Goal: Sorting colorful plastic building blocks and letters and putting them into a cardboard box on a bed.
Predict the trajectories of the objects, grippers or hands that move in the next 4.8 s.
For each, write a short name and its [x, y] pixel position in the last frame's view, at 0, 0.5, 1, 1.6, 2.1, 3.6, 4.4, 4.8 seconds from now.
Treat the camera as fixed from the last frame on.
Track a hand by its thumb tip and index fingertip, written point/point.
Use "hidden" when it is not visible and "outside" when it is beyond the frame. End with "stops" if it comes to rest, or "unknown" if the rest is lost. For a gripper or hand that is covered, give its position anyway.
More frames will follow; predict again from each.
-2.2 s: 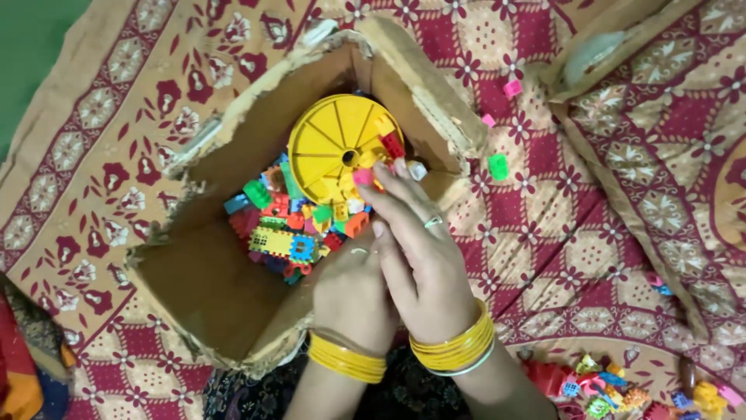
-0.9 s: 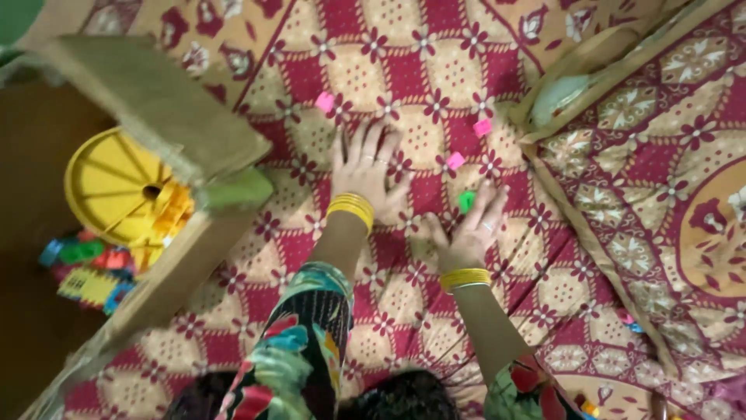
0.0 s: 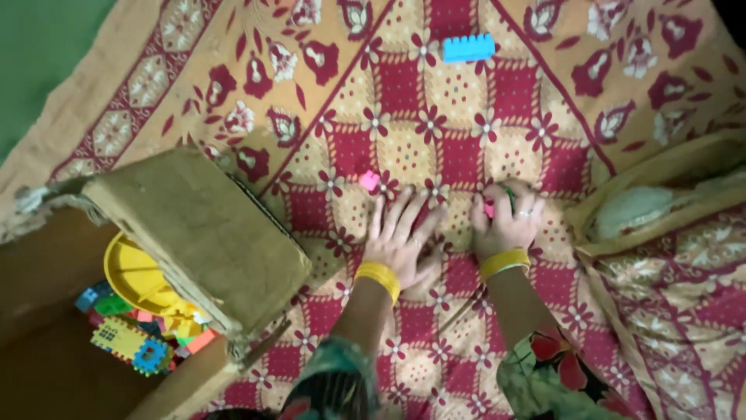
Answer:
torn cardboard box: [134, 297] [134, 297] [134, 297] [134, 297] [134, 297] [158, 314] [442, 390] [442, 390]
tan and maroon patterned pillow: [676, 297] [676, 297] [676, 297] [676, 297] [676, 297] [676, 297] [676, 297] outside
long pink block: hidden outside outside [501, 84] [446, 190] [535, 305] stops
long light blue block: [469, 48] [469, 48] [469, 48] [486, 96] [435, 216] hidden [426, 320] [426, 320]
handful of green and pink blocks: [499, 203] [501, 198] [497, 200] [505, 199] [501, 197] [481, 321] stops
left hand: [436, 248]/[435, 204] [347, 87]/[323, 54] outside [494, 97]/[490, 58] [451, 213]/[432, 192] [227, 375]/[236, 357] outside outside/[557, 401]
right hand: [479, 193]/[489, 189] [471, 197]/[482, 192] [470, 200]/[482, 192] [477, 198]/[488, 189] [481, 201]/[494, 195] outside/[238, 359] outside outside/[682, 413]

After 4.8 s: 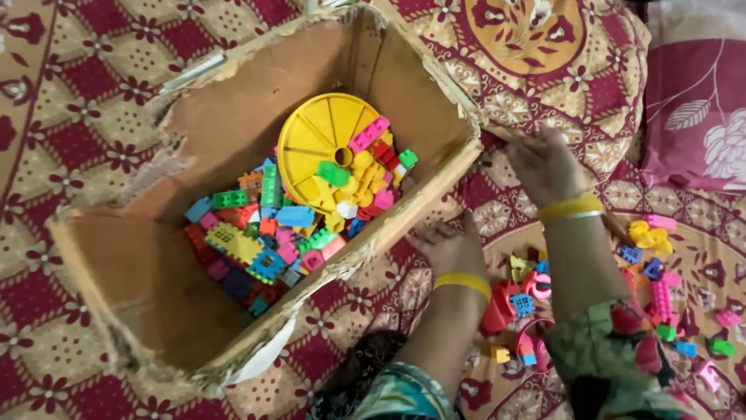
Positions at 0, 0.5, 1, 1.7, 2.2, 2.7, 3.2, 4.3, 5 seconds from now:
torn cardboard box: [274, 198] [274, 198] [274, 198] [274, 198] [274, 198] [274, 198] [292, 205] [218, 100] [218, 100]
tan and maroon patterned pillow: [530, 52] [539, 38] [543, 54] [542, 33] outside outside outside stops
small yellow block: hidden [445, 89] [445, 89] [445, 89] [445, 89] [445, 89] [445, 89] [445, 89] [452, 111]
left hand: [478, 256]/[464, 214] [471, 226]/[457, 205] [469, 229]/[458, 207] [489, 195]/[463, 179] outside unknown
right hand: [549, 129]/[531, 135] [581, 23]/[547, 32] [567, 92]/[549, 98] [591, 48]/[562, 40] outside unknown

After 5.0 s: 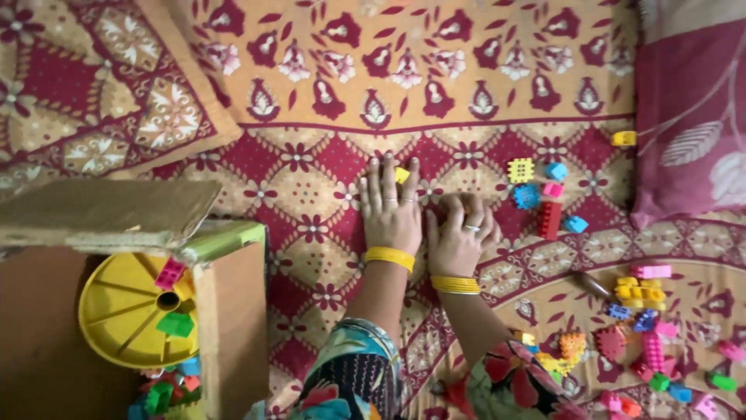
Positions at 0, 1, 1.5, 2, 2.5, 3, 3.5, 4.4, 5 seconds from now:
small yellow block: [401, 175] [377, 305] hidden hidden hidden hidden hidden hidden hidden
handful of yellow, blue and pink blocks: [464, 216] [370, 337] [193, 310] hidden hidden hidden hidden hidden hidden
blue plastic letter: hidden hidden hidden hidden hidden hidden hidden [262, 140] [198, 362]
left hand: [417, 198]/[414, 159] [344, 289]/[349, 262] [238, 277]/[207, 254] outside unknown
right hand: [429, 212]/[453, 195] [394, 284]/[364, 299] [197, 313]/[178, 291] outside unknown

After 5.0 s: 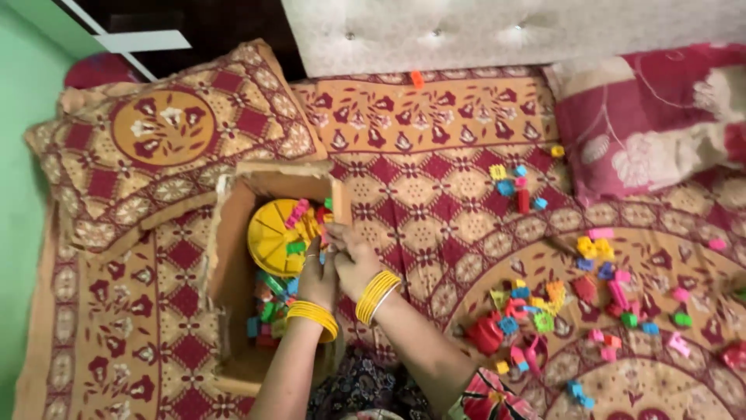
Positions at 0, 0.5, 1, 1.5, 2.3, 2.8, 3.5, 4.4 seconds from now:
bunch of red and pink toys with blocks: [501, 335] [501, 335] [501, 335] [526, 314] [533, 342] [418, 278] [335, 209] [335, 209]
left hand: [329, 249]/[319, 236] [360, 235]/[380, 243] [491, 305]/[509, 271] [526, 308]/[521, 274] [521, 319]/[531, 310] [387, 280]/[408, 256] [425, 286]/[420, 261] [461, 198]/[457, 173]
right hand: [338, 258]/[327, 227] [382, 275]/[377, 261] [500, 339]/[553, 330] [525, 320]/[564, 317] [568, 350]/[551, 336] [473, 279]/[446, 263] [450, 288]/[425, 264] [471, 192]/[460, 182]

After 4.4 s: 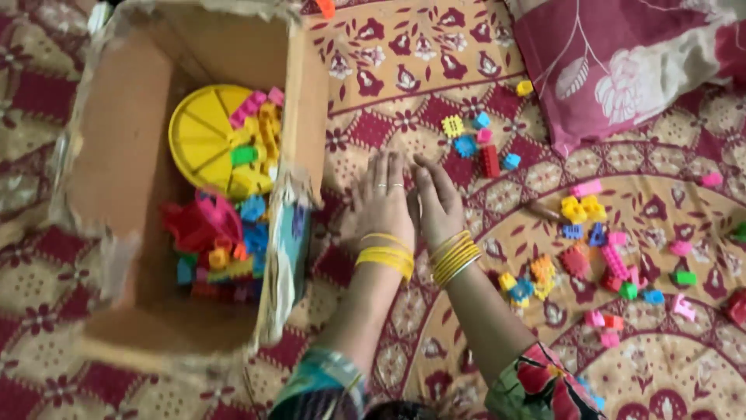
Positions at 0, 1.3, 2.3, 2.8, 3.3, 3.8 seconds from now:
long orange block: [325, 7] [414, 114] [429, 212] [341, 233] [204, 251] [204, 251]
handful of yellow and blue toothed pieces and blocks: [467, 133] [467, 133] [446, 232] [360, 287] hidden hidden
long red block: [490, 161] [490, 161] [491, 225] [512, 303] [512, 303] [513, 212]
left hand: [410, 183]/[398, 147] [420, 131]/[425, 117] [423, 226]/[415, 213] [337, 280]/[327, 247] [320, 306]/[253, 266] [447, 265]/[430, 221]
right hand: [422, 174]/[404, 160] [416, 193]/[426, 165] [454, 210]/[444, 210] [381, 228]/[324, 232] [387, 256]/[330, 206] [462, 229]/[513, 205]

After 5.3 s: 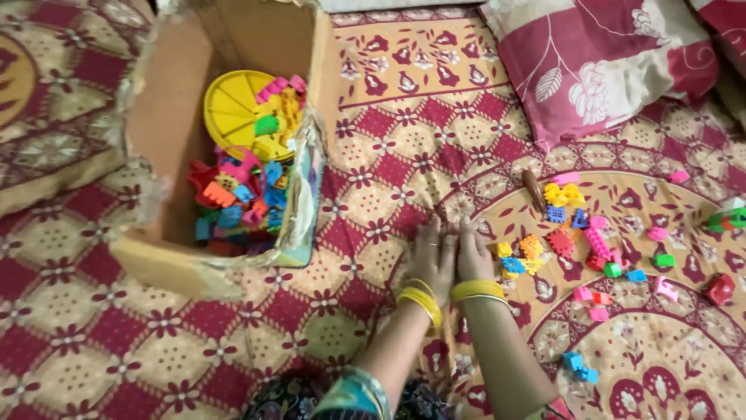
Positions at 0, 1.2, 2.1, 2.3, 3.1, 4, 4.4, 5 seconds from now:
torn cardboard box: [221, 140] [221, 140] [221, 140] [221, 140] [221, 140] [221, 140] [237, 137] [443, 137]
light blue stepped block: [579, 367] [579, 367] [551, 311] [519, 270] [498, 298] hidden hidden hidden
bunch of yellow, orange and blue pieces: [520, 257] [520, 257] [520, 257] [514, 252] [486, 300] [262, 142] [479, 156] [479, 156]
left hand: [451, 238]/[438, 217] [459, 310]/[450, 287] [474, 320]/[466, 293] [473, 316]/[466, 292] [476, 300]/[479, 275] [284, 134]/[239, 113] [338, 176]/[339, 149] [515, 186]/[526, 151]
right hand: [457, 222]/[449, 224] [459, 345]/[487, 308] [539, 305]/[554, 304] [498, 261]/[530, 249] [484, 286]/[483, 282] [351, 153]/[346, 128] [486, 300]/[528, 270] [563, 271]/[613, 253]

